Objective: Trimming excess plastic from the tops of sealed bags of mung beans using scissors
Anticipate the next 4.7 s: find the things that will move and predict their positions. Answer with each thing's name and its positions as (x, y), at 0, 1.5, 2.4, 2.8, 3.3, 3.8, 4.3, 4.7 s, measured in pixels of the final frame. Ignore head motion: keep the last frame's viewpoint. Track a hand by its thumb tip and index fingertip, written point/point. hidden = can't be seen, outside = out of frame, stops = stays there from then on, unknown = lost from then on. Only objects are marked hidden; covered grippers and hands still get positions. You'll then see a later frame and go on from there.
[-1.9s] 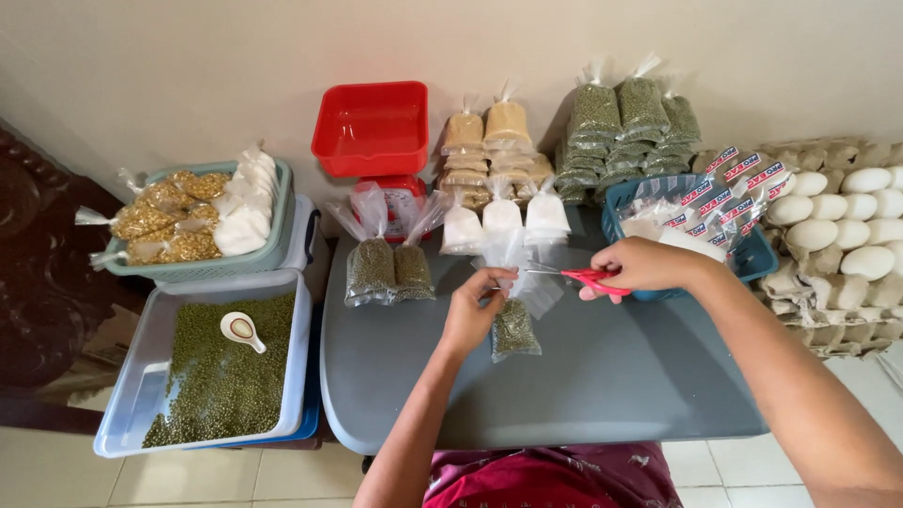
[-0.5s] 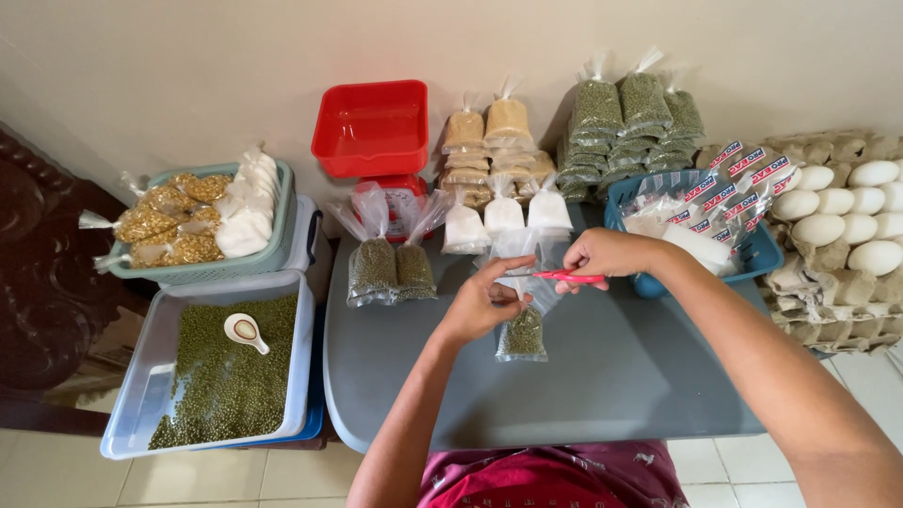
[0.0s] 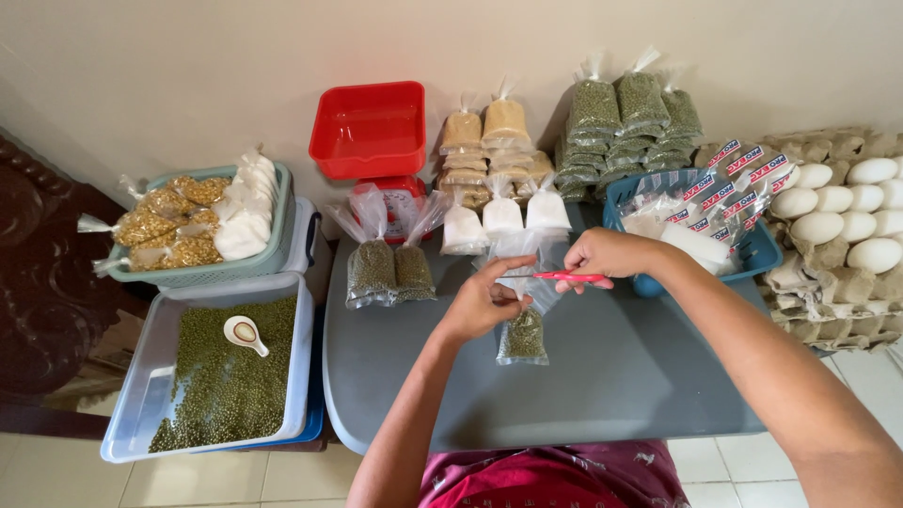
red-handled scissors: (556, 275) (550, 294) (531, 294) (537, 291) (550, 282) stops
knotted bag of mung beans: (523, 336) (521, 326) (516, 315) (516, 314) (522, 304) (522, 304) (523, 302) (515, 298)
left hand: (526, 304)/(533, 254) (519, 290)/(493, 241) (501, 282)/(499, 301) (499, 276)/(506, 293) (515, 282)/(510, 298) (514, 282)/(501, 285) (513, 284)/(506, 286) (495, 278)/(492, 277)
right hand: (563, 292)/(580, 297) (521, 320)/(531, 304) (511, 320)/(523, 307) (510, 312)/(523, 302) (519, 302)/(531, 294) stops

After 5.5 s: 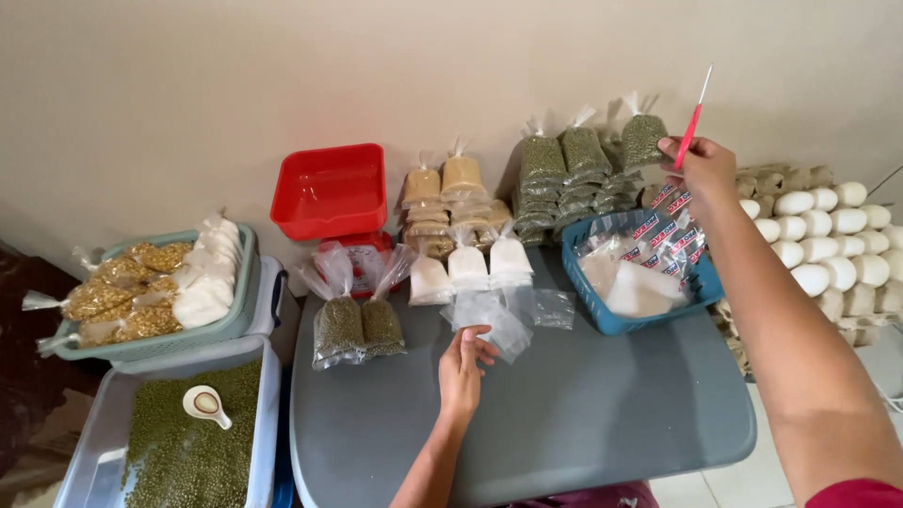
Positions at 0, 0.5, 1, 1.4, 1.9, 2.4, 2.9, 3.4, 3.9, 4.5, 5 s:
red-handled scissors: (694, 119) (664, 125) (648, 128) (630, 131) (640, 132) (615, 139) (620, 137) (641, 125) (533, 294) (533, 300) (543, 292)
knotted bag of mung beans: (645, 141) (625, 147) (618, 148) stops
knotted bag of mung beans: (339, 326) (339, 326) (339, 326) (339, 326) (339, 326) (339, 326) (339, 326) (339, 326) (339, 326) (341, 318) (418, 335)
left hand: (463, 331)/(491, 334) (473, 334)/(497, 337) (473, 334)/(494, 338) (475, 333)/(495, 340) (474, 331)/(495, 337) (474, 332)/(495, 337) (471, 330)/(491, 338) (471, 331)/(490, 338) (446, 318)/(442, 309) (361, 302)/(335, 302) (438, 324)/(410, 313)
right hand: (656, 138)/(670, 142) (639, 147)/(645, 148) (621, 142)/(642, 154) (615, 147)/(629, 145) (619, 149)/(640, 144) (615, 158)/(619, 140) (610, 157)/(629, 147) (609, 137)/(636, 128) (511, 306)/(520, 302) (516, 308)/(523, 306) (510, 312)/(524, 289)

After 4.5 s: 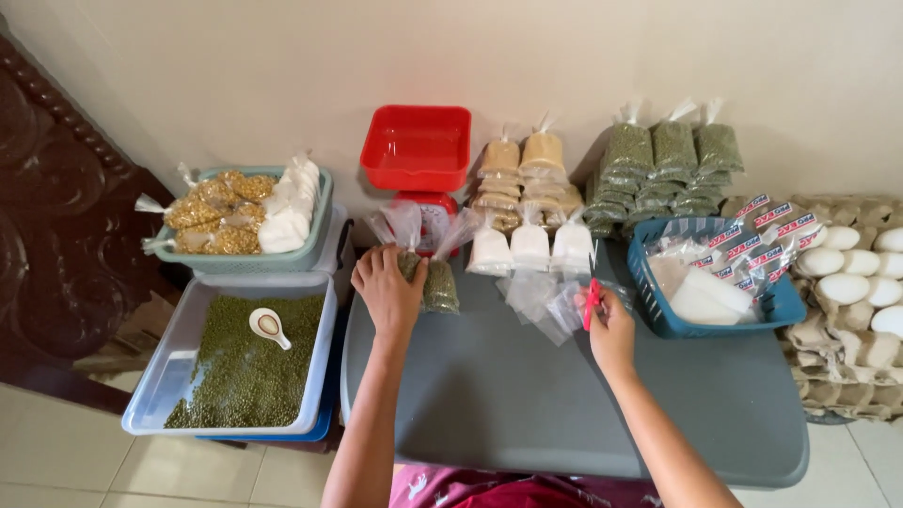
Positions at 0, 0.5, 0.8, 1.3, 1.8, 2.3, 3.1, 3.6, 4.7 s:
red-handled scissors: (594, 289) (610, 281) (539, 269) (572, 228) (580, 233) (606, 305) (577, 304) (582, 304) (602, 301)
knotted bag of mung beans: (405, 270) (478, 300) (540, 340) (541, 357) stops
left hand: (424, 260)/(400, 254) (497, 294)/(470, 278) (552, 337)/(533, 318) (548, 322)/(536, 326) (530, 320)/(532, 318) (536, 324)/(546, 295) (537, 331)/(554, 291) stops
right hand: (575, 294)/(582, 293) (571, 296)/(590, 276) (513, 292)/(526, 277) (541, 252)/(549, 240) (569, 247)/(574, 254) (615, 327)/(633, 329) (586, 320)/(600, 324) (588, 322)/(603, 329) (606, 318)/(626, 327)

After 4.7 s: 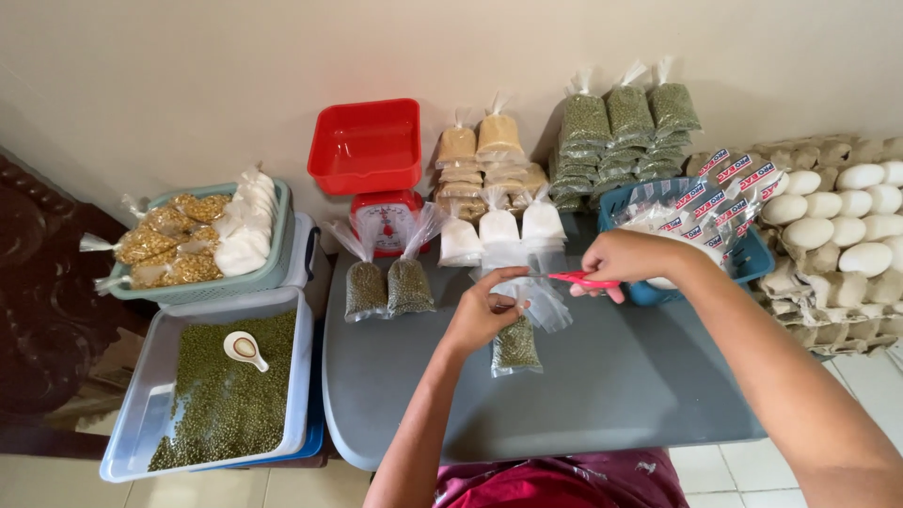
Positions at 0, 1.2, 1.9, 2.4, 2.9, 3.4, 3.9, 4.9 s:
red-handled scissors: (570, 277) (521, 291) (523, 288) (527, 286) (522, 279) (515, 294) (517, 294) (499, 294)
knotted bag of mung beans: (515, 346) (503, 312) (503, 310) (502, 313) (506, 317) (493, 308) (498, 310) (489, 314)
left hand: (517, 313)/(524, 270) (510, 288)/(504, 284) (497, 282)/(497, 287) (482, 283)/(482, 284) (489, 286)/(495, 292) (472, 282)/(480, 287) (493, 282)/(493, 289) (474, 287)/(484, 286)
right hand: (575, 293)/(596, 299) (495, 318)/(511, 307) (498, 310)/(506, 301) (502, 309)/(512, 301) (500, 295)/(507, 306) (495, 319)/(510, 310) stops

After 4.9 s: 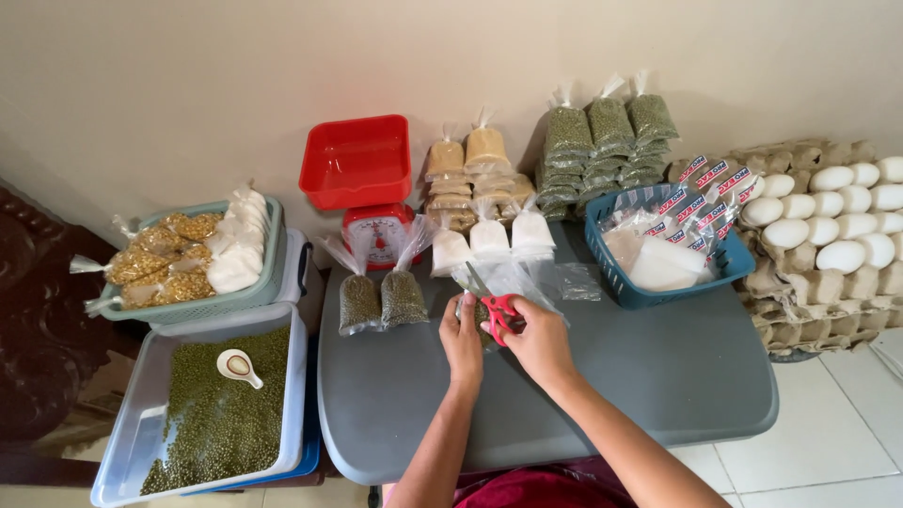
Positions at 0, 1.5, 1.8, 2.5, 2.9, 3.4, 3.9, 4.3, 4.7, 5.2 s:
red-handled scissors: (492, 303) (576, 83) (556, 99) (566, 100) (575, 105) (568, 151) (496, 315) (501, 313) (508, 274) (505, 228)
knotted bag of mung beans: (484, 323) (570, 112) (570, 114) (573, 114) (579, 116) (568, 114) stops
knotted bag of mung beans: (402, 298) (402, 298) (402, 298) (402, 298) (402, 298) (402, 298) (399, 296) (414, 299) (487, 351) (495, 357)
left hand: (468, 297)/(478, 296) (472, 295)/(484, 279) (469, 294)/(483, 279) (465, 295)/(484, 280) (467, 294)/(484, 280) (490, 296)/(488, 283) (409, 265)/(390, 276) (429, 286)/(420, 282) (485, 316)/(485, 319) (499, 316)/(497, 321)
right hand: (489, 327)/(503, 312) (576, 107)/(582, 89) (554, 127)/(565, 105) (554, 128)/(564, 95) (568, 127)/(580, 103) (538, 171)/(562, 161) (484, 337)/(489, 326) (485, 331)/(483, 316) (478, 297)/(491, 288) (483, 257)/(488, 246)

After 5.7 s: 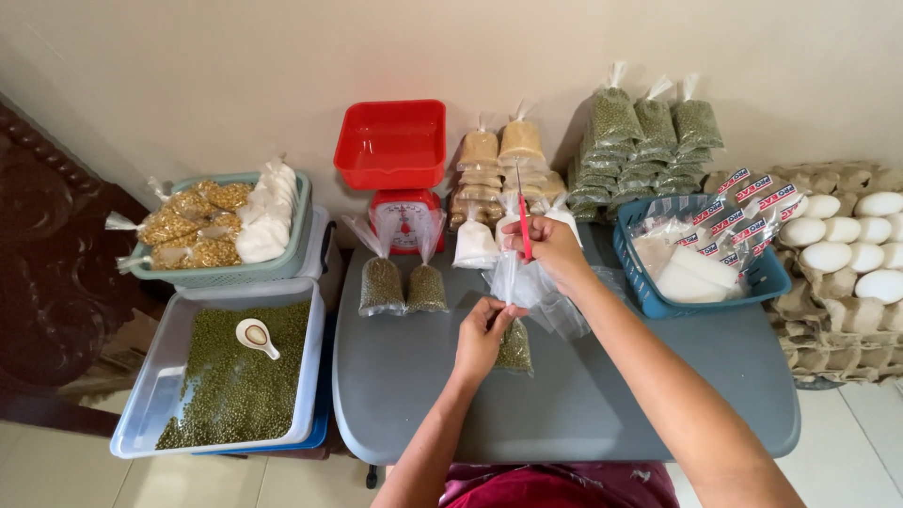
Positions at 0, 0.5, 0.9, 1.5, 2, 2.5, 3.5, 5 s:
red-handled scissors: (523, 213) (580, 228) (584, 292) (548, 295) (550, 294) (555, 295) (597, 289) (534, 294)
knotted bag of mung beans: (512, 346) (511, 342) (510, 341) (514, 352) (515, 354) (518, 355) (521, 356) (513, 315)
left hand: (514, 306)/(513, 313) (510, 306)/(505, 304) (512, 307)/(521, 276) (514, 321)/(526, 283) (516, 323)/(527, 284) (522, 326)/(534, 284) (534, 321)/(536, 278) (513, 288)/(507, 308)
right hand: (504, 243)/(505, 228) (577, 245)/(581, 254) (601, 309)/(609, 311) (559, 312)/(573, 314) (562, 311)/(575, 316) (564, 312)/(582, 319) (604, 306)/(611, 320) (504, 314)/(519, 303)

